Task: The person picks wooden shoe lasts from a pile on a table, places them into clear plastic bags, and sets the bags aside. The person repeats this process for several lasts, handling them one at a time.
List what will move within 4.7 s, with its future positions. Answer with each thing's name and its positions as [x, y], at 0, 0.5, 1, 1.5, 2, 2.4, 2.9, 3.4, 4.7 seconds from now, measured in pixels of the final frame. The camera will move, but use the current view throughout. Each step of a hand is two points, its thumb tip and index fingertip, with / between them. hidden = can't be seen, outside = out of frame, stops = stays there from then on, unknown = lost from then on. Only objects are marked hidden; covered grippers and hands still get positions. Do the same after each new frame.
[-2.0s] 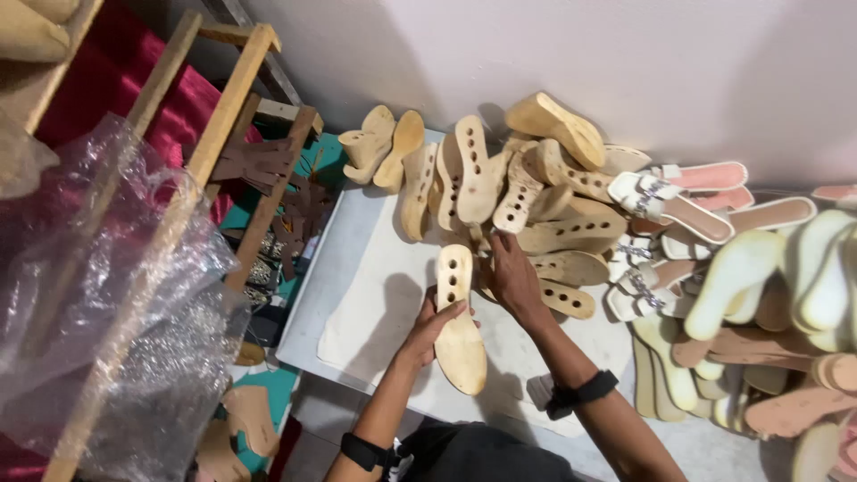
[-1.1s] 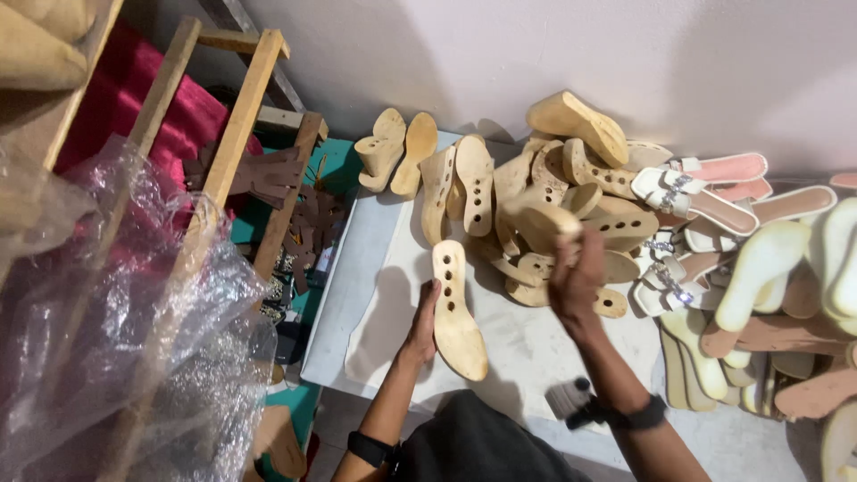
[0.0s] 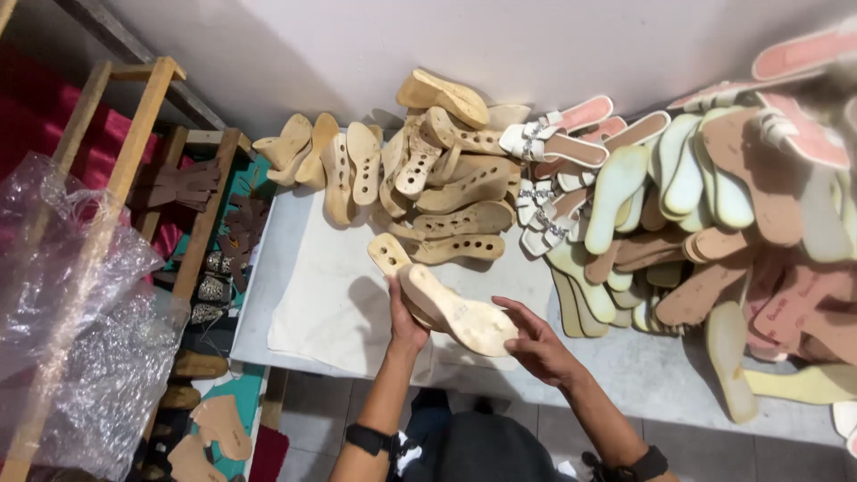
wooden wedge shoe last with holes: [406, 281] [439, 271] [439, 353] [461, 340] [489, 337] [506, 350] [505, 359] [504, 352] hidden
wooden wedge shoe last with marked sole: [459, 312] [470, 301] [481, 312] [493, 284] [502, 279] [504, 292] [504, 305] [507, 302] hidden
clear plastic bag: [74, 295] [74, 295] [74, 295] [74, 295] [74, 295] [74, 295] [74, 295] [74, 295] [60, 351]
left hand: [384, 281]/[415, 265] [405, 262]/[418, 250] [455, 324]/[461, 299] [470, 315]/[460, 283] [477, 295]/[475, 289] [501, 306]/[492, 300] [512, 316]/[509, 324] [484, 305]/[471, 297] [40, 368]/[14, 362]
right hand: [508, 346]/[495, 300] [480, 357]/[488, 300] [488, 296]/[464, 292] [486, 307]/[483, 275] [494, 299]/[507, 276] [513, 307]/[524, 302] [517, 320]/[521, 318] [512, 312]/[532, 288] [83, 331]/[78, 282]

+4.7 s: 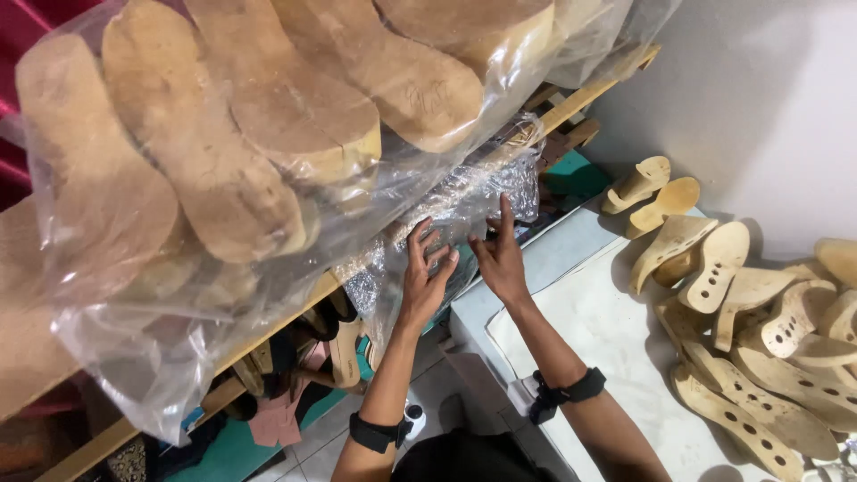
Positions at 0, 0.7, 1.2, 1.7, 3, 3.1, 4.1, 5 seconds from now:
wooden wedge shoe last with marked sole: hidden outside outside outside outside outside outside [703, 475]
clear plastic bag: [435, 228] [444, 211] [590, 295] [598, 357] [587, 357] stops
left hand: [455, 253]/[428, 219] [448, 255]/[419, 232] [642, 356]/[649, 328] [567, 368]/[555, 346] [681, 477]/[680, 424] outside/[701, 447] outside outside/[695, 466]
right hand: [475, 236]/[511, 196] [557, 295]/[585, 269] [735, 436]/[747, 430] [671, 449]/[686, 429] outside outside outside outside

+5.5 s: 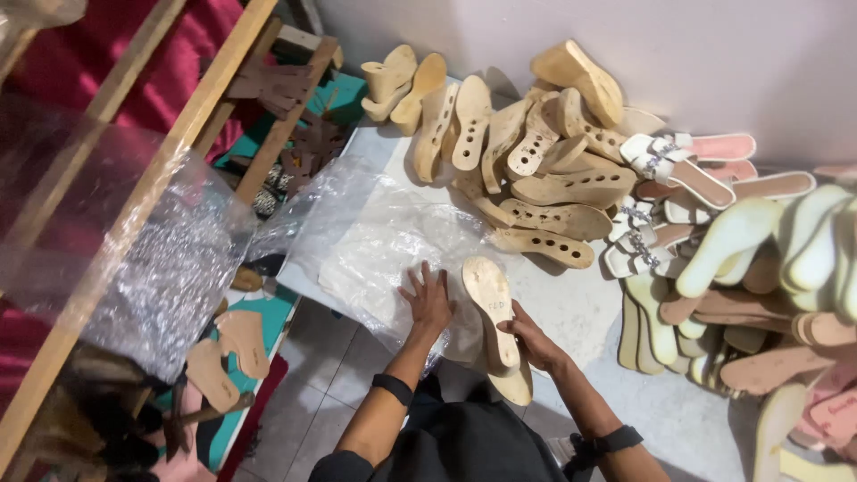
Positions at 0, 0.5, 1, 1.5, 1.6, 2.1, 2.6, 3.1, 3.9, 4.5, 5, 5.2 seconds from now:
wooden wedge shoe last with holes: [506, 364] [502, 372] [443, 326] [504, 346] [509, 353] [517, 358] [538, 341] [504, 352] [520, 360] [476, 346] [452, 306] [446, 280]
wooden wedge shoe last with marked sole: [493, 308] [474, 322] [438, 292] [467, 302] [473, 305] [477, 341] [516, 314] [475, 304] [494, 297] [478, 271] [469, 258] [476, 242]
clear plastic bag: [375, 248] [384, 238] [380, 237] [390, 237] [394, 238] [414, 254] [421, 253] [417, 248] [410, 255] [421, 260] stops
left hand: [450, 304]/[441, 265] [440, 262]/[436, 252] [419, 243]/[416, 245] [415, 255]/[409, 250] [406, 251]/[404, 239] [468, 271]/[479, 267] [472, 264]/[472, 265] [456, 278]/[453, 278] [393, 262]/[401, 224] [469, 314]/[495, 291] [450, 343]/[476, 314] [457, 318]/[478, 287]
right hand: [502, 325]/[498, 298] [491, 349]/[495, 314] [471, 322]/[462, 270] [481, 317]/[489, 277] [494, 324]/[490, 283] [496, 362]/[493, 285] [512, 344]/[534, 286] [486, 314]/[503, 266] [502, 323]/[518, 268] [498, 295]/[485, 285] [493, 256]/[464, 258] [494, 257]/[468, 256]

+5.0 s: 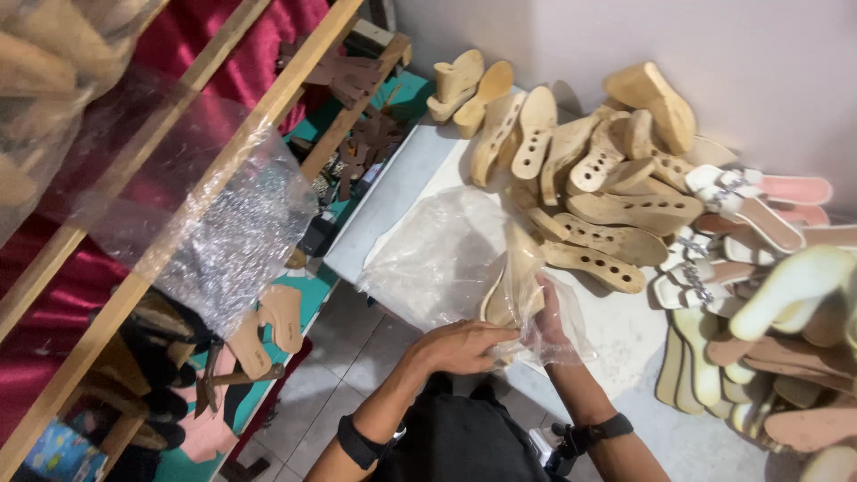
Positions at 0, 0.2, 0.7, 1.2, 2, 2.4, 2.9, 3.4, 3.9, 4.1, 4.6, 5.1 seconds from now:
wooden wedge shoe last with holes: [499, 321] [497, 295] [479, 305] [482, 286] [468, 266] [459, 272] [444, 288] [469, 267] [442, 266] [432, 269] [449, 266] [435, 278]
wooden wedge shoe last with marked sole: [521, 274] [532, 260] [513, 256] [514, 251] [502, 254] [509, 243] [493, 252] [528, 254] [498, 248] [489, 251] [506, 246] [488, 254]
clear plastic bag: [469, 274] [470, 268] [483, 287] [473, 280] [475, 291] [472, 287] [469, 293] [489, 308] [476, 297] [473, 299] [475, 315] [468, 311]
left hand: [490, 358]/[520, 332] [501, 333]/[525, 305] [517, 389]/[558, 375] [484, 314]/[505, 287] [468, 334]/[472, 316] [445, 324]/[441, 323] [517, 329]/[520, 319] [434, 308]/[430, 301] [459, 348]/[471, 333] [481, 339]/[490, 336] [449, 358]/[449, 343] [509, 319]/[518, 308]
right hand: [539, 274]/[507, 273] [538, 276]/[511, 271] [501, 334]/[515, 272] [515, 267]/[487, 269] [517, 259]/[480, 262] [473, 300]/[502, 249] [493, 325]/[501, 297] [517, 264]/[496, 258] [487, 257]/[467, 256] [477, 257]/[447, 258] [494, 256]/[480, 255] [452, 293]/[477, 261]

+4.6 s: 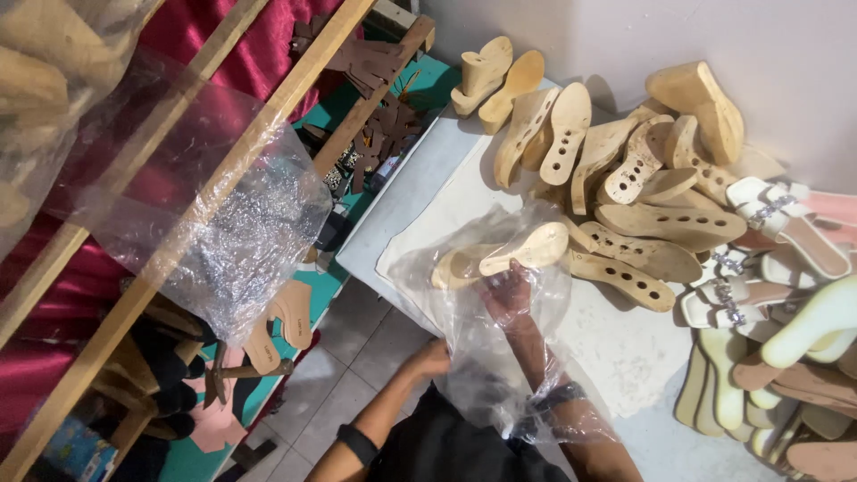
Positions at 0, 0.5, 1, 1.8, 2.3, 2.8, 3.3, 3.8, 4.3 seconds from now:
wooden wedge shoe last with holes: [466, 266] [450, 276] [455, 264] stops
wooden wedge shoe last with marked sole: [528, 249] [506, 254] [513, 249] [501, 239] [479, 236] [478, 231] [481, 223] stops
clear plastic bag: [493, 321] [487, 318] [495, 329] [486, 323] [488, 312] [514, 323] [530, 324] [521, 322] [513, 327]
left hand: [465, 364]/[465, 347] [533, 334]/[543, 322] [555, 359]/[558, 360] [466, 271]/[460, 238] [464, 269]/[447, 237] [469, 276]/[452, 242] [513, 382]/[492, 372] [542, 408]/[479, 372] [480, 382]/[475, 368]
right hand: [517, 263]/[501, 261] [469, 296]/[496, 263] [502, 292]/[487, 262] [490, 254]/[485, 258] [477, 256]/[482, 255] [522, 353]/[530, 324] [612, 413]/[618, 401] [605, 373]/[619, 332] [585, 361]/[585, 321]

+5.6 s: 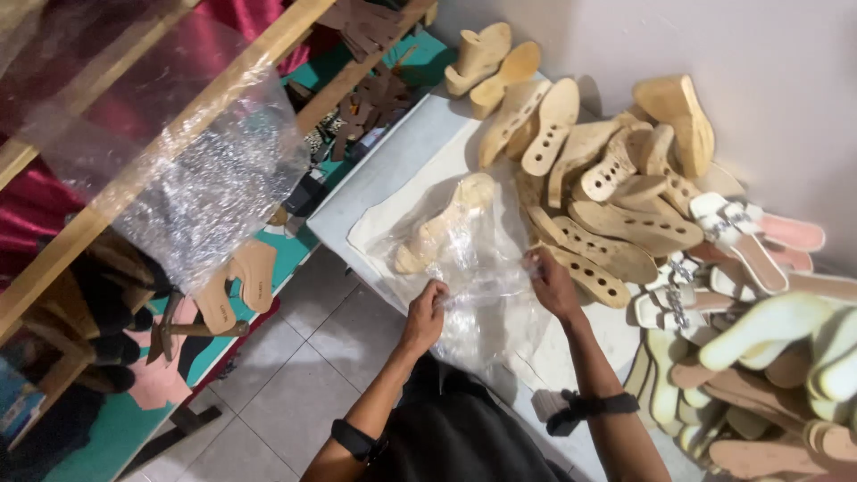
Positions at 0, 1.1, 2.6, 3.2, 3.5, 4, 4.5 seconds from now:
wooden wedge shoe last with holes: [428, 244] [420, 245] [410, 213] stops
clear plastic bag: [462, 274] [462, 281] [436, 278] [439, 276] [438, 257] [435, 249] [437, 244]
left hand: [440, 305]/[444, 293] [428, 263]/[387, 256] [380, 289]/[377, 282] [362, 276]/[367, 265] [369, 284]/[371, 271] [366, 261]/[370, 252] [366, 246]/[375, 245]
right hand: [534, 280]/[526, 262] [475, 202]/[481, 179] [485, 320]/[494, 276] [498, 305]/[504, 276] [505, 279]/[501, 289] [507, 263]/[504, 254] [494, 270]/[503, 249]

